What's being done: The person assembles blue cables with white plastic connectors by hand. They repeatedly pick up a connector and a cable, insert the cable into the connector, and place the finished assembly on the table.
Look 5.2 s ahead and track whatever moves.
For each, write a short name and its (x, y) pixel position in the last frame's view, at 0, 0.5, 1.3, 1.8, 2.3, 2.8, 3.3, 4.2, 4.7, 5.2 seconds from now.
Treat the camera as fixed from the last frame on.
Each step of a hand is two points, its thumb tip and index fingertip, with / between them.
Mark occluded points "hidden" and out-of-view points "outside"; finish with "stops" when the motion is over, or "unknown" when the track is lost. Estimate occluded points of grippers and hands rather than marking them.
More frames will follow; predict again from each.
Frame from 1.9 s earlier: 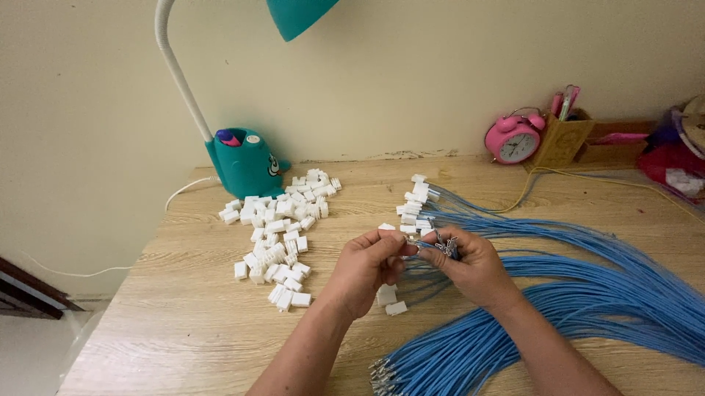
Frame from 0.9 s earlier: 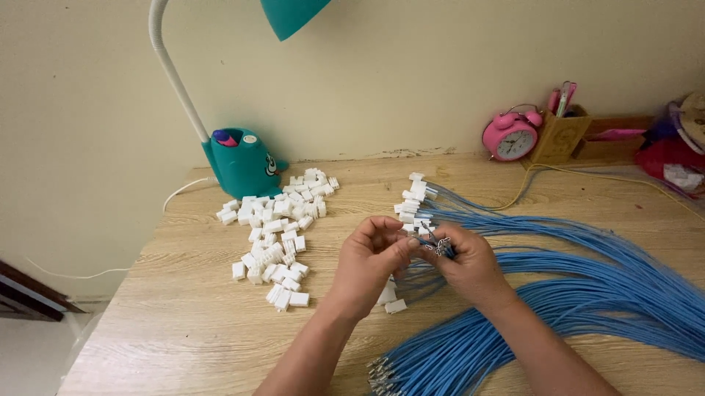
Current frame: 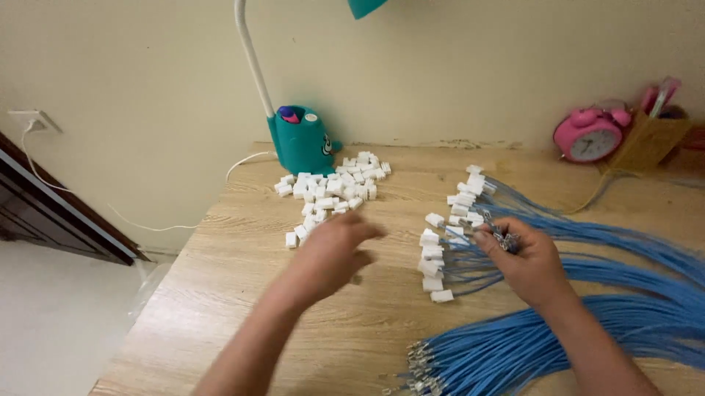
white plastic connector: hidden hidden (447, 210) (451, 213) (455, 214) (461, 218) (464, 218) (467, 220) (460, 229) hidden
left hand: (370, 260)/(381, 237) (376, 274)/(379, 262) (436, 210)/(444, 201) (437, 212)/(449, 204) (440, 213)/(451, 206) (447, 215)/(456, 210) (454, 216)/(460, 211) (460, 218)/(464, 214) (456, 204)/(458, 189) (459, 214)/(467, 213)
right hand: (471, 238)/(478, 240) (485, 239)/(480, 236) (483, 231)/(476, 230) (480, 230)/(485, 227) (481, 232)/(485, 231) (478, 238)/(481, 234) (478, 234)/(479, 240) (477, 234)/(477, 239) (477, 228)/(469, 233) (481, 228)/(482, 226)

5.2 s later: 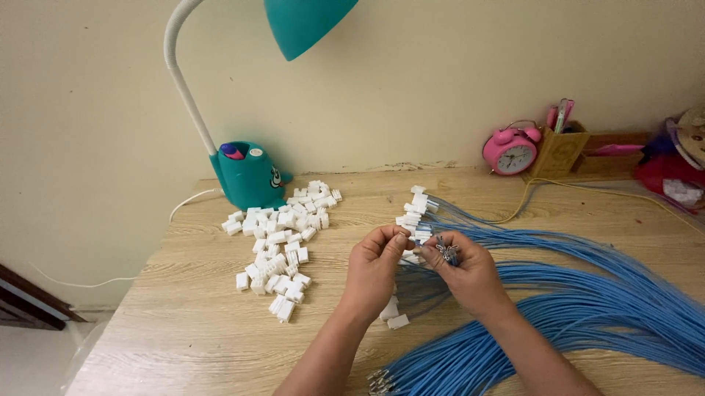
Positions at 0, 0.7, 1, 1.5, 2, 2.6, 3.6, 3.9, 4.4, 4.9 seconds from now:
bundle of blue cables: (448, 253) (451, 250) (449, 258) (443, 258) (442, 260) (442, 261) (449, 271) (453, 271) (451, 263) (457, 262)
white plastic connector: hidden hidden hidden hidden hidden hidden (362, 250) (362, 250) (364, 250) (386, 233)
left hand: (403, 236)/(410, 234) (412, 233)/(421, 241) (412, 241)/(412, 244) (291, 308)/(277, 281) (326, 286)/(313, 262) (267, 283)/(239, 253) (332, 255)/(323, 234) (360, 267)/(350, 261) (364, 260)/(354, 249) (378, 231)/(383, 222)
right hand: (424, 247)/(425, 245) (431, 243)/(430, 255) (427, 255)/(428, 247) (423, 262)/(421, 257) (424, 264)/(419, 257) (421, 262)/(421, 256) (429, 268)/(426, 261) (433, 261)/(428, 263) (433, 254)/(430, 259) (434, 244)/(431, 260)

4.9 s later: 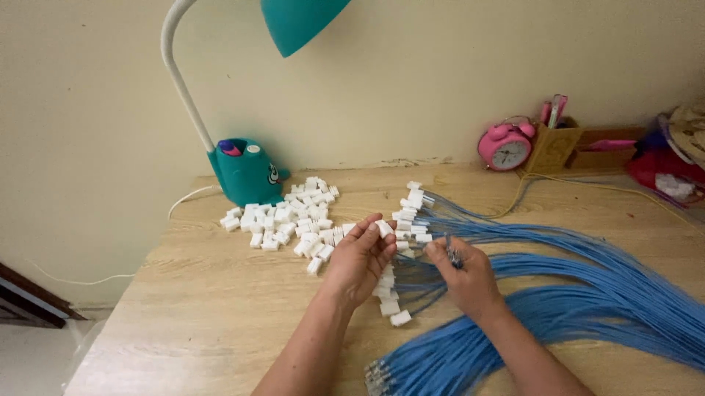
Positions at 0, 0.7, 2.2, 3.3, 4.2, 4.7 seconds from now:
left hand: (375, 226)/(380, 217) (383, 227)/(388, 222) (388, 231)/(393, 223) stops
right hand: (430, 239)/(428, 254) (429, 239)/(427, 253) (424, 255)/(429, 257) (422, 252)/(430, 255) stops

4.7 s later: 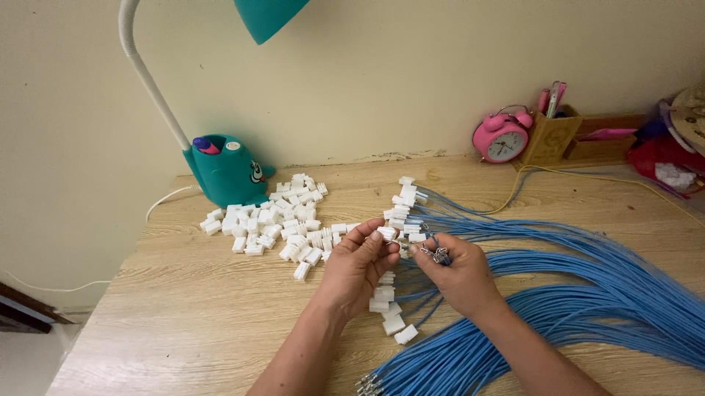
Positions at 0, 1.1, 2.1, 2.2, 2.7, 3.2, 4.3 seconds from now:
bundle of blue cables: (441, 255) (435, 255) (427, 263) (432, 262) (441, 249) (434, 256) (437, 260)
white plastic connector: hidden hidden hidden hidden (351, 245) hidden (382, 228)
left hand: (377, 235)/(382, 224) (393, 241)/(395, 227) (400, 238)/(403, 234) (395, 234)/(398, 236) (326, 220)/(329, 214) (353, 250)/(354, 241) (375, 224)/(379, 218)
right hand: (416, 251)/(419, 257) (419, 255)/(419, 258) (408, 260)/(398, 252) (411, 260)/(404, 242) (422, 243)/(422, 243) (413, 244)/(410, 243) (413, 247)/(410, 248)

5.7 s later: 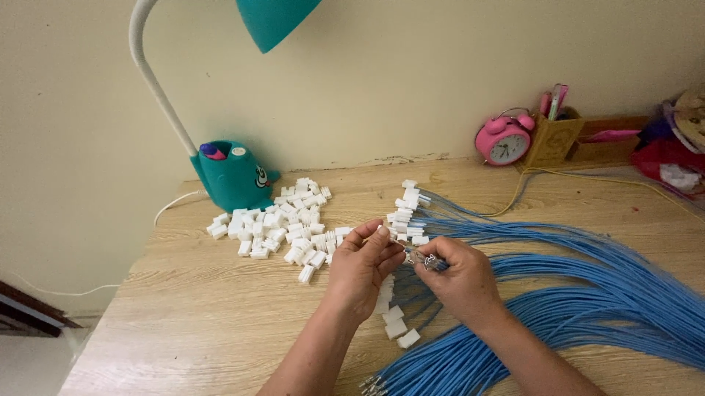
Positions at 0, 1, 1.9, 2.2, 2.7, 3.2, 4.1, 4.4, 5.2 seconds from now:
white plastic connector: (384, 232) (399, 237) hidden hidden hidden hidden hidden hidden hidden
white plastic connector: (356, 231) (356, 231) (356, 231) (356, 231) (356, 231) (365, 230) (383, 226) (387, 227) (390, 229)
left hand: (385, 228)/(382, 225) (403, 235)/(398, 227) (419, 241)/(418, 237) (402, 239)/(401, 241) (347, 239)/(346, 218) (360, 238)/(362, 236) (377, 223)/(375, 221) (381, 225)/(379, 221) (389, 225)/(386, 222)

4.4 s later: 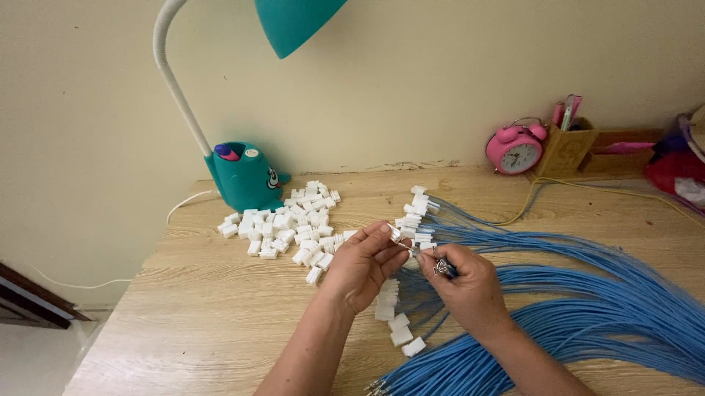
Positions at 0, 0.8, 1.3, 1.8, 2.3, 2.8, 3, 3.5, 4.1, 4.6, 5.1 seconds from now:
white plastic connector: (394, 232) (398, 234) (399, 233) (409, 240) (410, 241) hidden hidden hidden hidden hidden hidden
left hand: (389, 229)/(387, 225) (397, 230)/(393, 227) (400, 232)/(395, 225) (410, 238)/(406, 233) (409, 240)/(404, 235) (404, 236)/(397, 227) (399, 243)/(399, 235) (415, 243)/(418, 241) (403, 249)/(403, 233) (345, 232)/(347, 216) (347, 236)/(354, 238)

